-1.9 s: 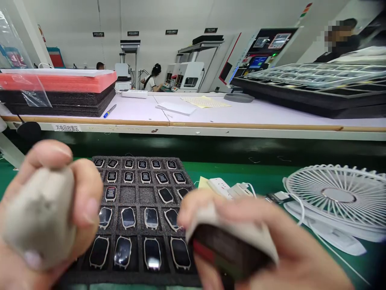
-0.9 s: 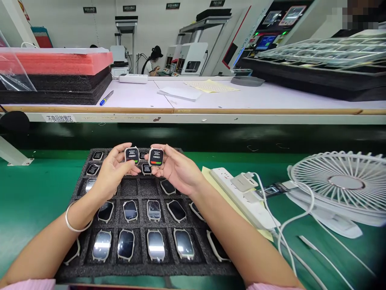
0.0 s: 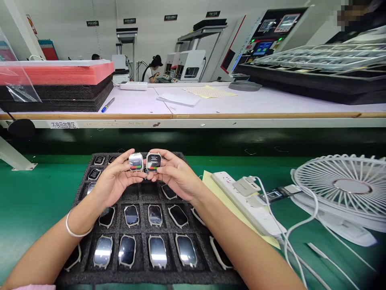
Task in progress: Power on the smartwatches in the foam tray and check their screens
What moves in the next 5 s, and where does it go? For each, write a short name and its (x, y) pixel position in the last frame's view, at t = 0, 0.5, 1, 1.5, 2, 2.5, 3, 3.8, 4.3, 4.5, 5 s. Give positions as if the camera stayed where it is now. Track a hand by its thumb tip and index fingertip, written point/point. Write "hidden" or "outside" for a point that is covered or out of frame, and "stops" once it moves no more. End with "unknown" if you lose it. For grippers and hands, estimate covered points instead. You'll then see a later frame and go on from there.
silver square smartwatch: (136, 162) (134, 162) (135, 161) (135, 162) (135, 163) (135, 163) (139, 166) (139, 167) (133, 162) (132, 143) (129, 55)
silver square smartwatch: (154, 162) (154, 162) (154, 161) (153, 162) (153, 162) (153, 163) (156, 164) (156, 165) (150, 164) (151, 145) (163, 49)
left hand: (133, 164)/(136, 150) (140, 168)/(135, 149) (139, 171)/(135, 150) (140, 172)/(136, 151) (141, 173)/(135, 153) (141, 172)/(135, 153) (140, 170)/(139, 156) (138, 172)/(139, 157) (134, 168)/(133, 149) (133, 150)/(131, 130) (142, 75)/(131, 18)
right hand: (156, 170)/(152, 153) (155, 171)/(151, 153) (156, 171)/(151, 152) (155, 173)/(150, 152) (153, 173)/(150, 153) (152, 173)/(149, 154) (153, 170)/(151, 156) (153, 172)/(151, 156) (153, 157)/(148, 154) (154, 138)/(149, 135) (166, 76)/(160, 30)

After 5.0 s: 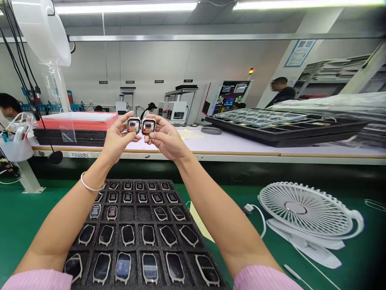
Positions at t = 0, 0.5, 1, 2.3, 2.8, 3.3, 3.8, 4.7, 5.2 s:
silver square smartwatch: (133, 126) (133, 121) (135, 126) (133, 190) (133, 190) (133, 191) (134, 191) (131, 201) (130, 206)
silver square smartwatch: (148, 126) (149, 122) (152, 128) (145, 191) (144, 191) (146, 190) (146, 191) (143, 200) (146, 213)
left hand: (139, 135)/(135, 112) (138, 131)/(134, 107) (141, 135)/(136, 114) (137, 192)/(134, 182) (134, 193)/(132, 184) (132, 192)/(132, 184) (131, 191)/(133, 185) (132, 210)/(133, 198) (145, 211)/(144, 206)
right hand: (149, 137)/(147, 118) (150, 134)/(148, 113) (152, 137)/(150, 118) (143, 193)/(143, 186) (144, 199)/(142, 186) (147, 198)/(144, 185) (145, 197)/(144, 186) (144, 210)/(139, 194) (157, 197)/(155, 191)

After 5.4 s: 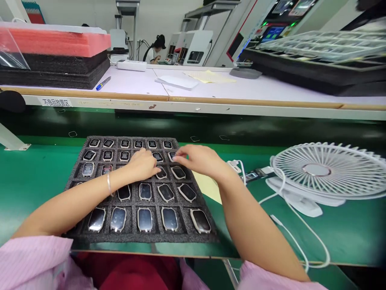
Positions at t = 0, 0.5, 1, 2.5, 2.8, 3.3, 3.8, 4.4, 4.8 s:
silver square smartwatch: (161, 173) (156, 157) (120, 151) (119, 162) stops
silver square smartwatch: (178, 172) (177, 170) (133, 154) (133, 165) stops
left hand: (160, 171)/(153, 170) (159, 160)/(156, 155) (126, 154)/(124, 145) (128, 165)/(126, 154) stops
right hand: (175, 157)/(177, 160) (176, 172)/(178, 170) (136, 153)/(130, 146) (137, 169)/(129, 159) stops

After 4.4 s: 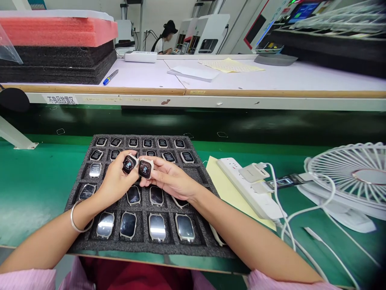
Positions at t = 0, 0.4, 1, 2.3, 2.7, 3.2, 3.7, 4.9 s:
silver square smartwatch: (129, 164) (130, 163) (133, 162) (136, 163) (136, 162) (138, 165) (139, 165) (137, 161)
silver square smartwatch: (145, 168) (146, 169) (152, 162) (154, 163) (154, 161) (156, 164) (158, 163) (155, 161)
left hand: (137, 168)/(136, 154) (138, 167)/(136, 153) (135, 155)/(136, 150) (140, 166)/(136, 156) (141, 166)/(136, 155) (141, 164)/(138, 155) (139, 166)/(138, 157) (142, 169)/(139, 150)
right hand: (150, 173)/(140, 159) (151, 173)/(140, 159) (154, 160)/(147, 153) (151, 167)/(148, 155) (152, 169)/(149, 154) (152, 163)/(151, 156) (153, 161)/(152, 155) (154, 168)/(151, 152)

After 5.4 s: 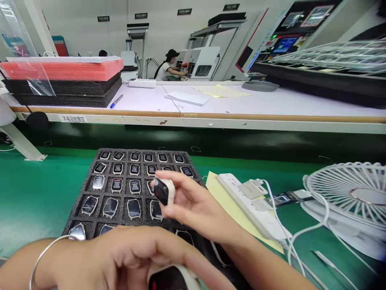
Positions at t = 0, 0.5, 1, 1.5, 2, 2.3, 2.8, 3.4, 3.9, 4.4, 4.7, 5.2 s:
silver square smartwatch: (163, 191) (159, 175) (157, 167) (155, 167) (156, 169) (155, 169) (155, 169) (155, 169) (155, 169) (156, 169) stops

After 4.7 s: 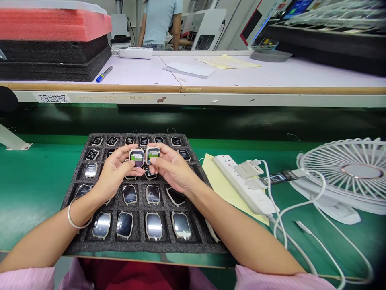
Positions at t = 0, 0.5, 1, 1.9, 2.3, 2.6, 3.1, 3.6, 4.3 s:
silver square smartwatch: (137, 158) (136, 159) (134, 122) (135, 5) (132, 152) (131, 161) (134, 165) (133, 163) (132, 162)
silver square smartwatch: (153, 155) (153, 156) (155, 120) outside (150, 152) (148, 160) (150, 162) (148, 161) (152, 158)
left hand: (137, 162)/(136, 146) (135, 161)/(137, 147) (131, 127)/(135, 107) (154, 29)/outside (139, 162)/(135, 137) (138, 165)/(135, 149) (139, 166)/(137, 153) (135, 167)/(134, 152) (133, 165)/(132, 151)
right hand: (149, 159)/(148, 147) (149, 163)/(148, 147) (159, 110)/(151, 108) (183, 17)/outside (152, 163)/(146, 140) (148, 163)/(143, 150) (148, 164)/(145, 153) (150, 170)/(145, 154) (153, 164)/(149, 150)

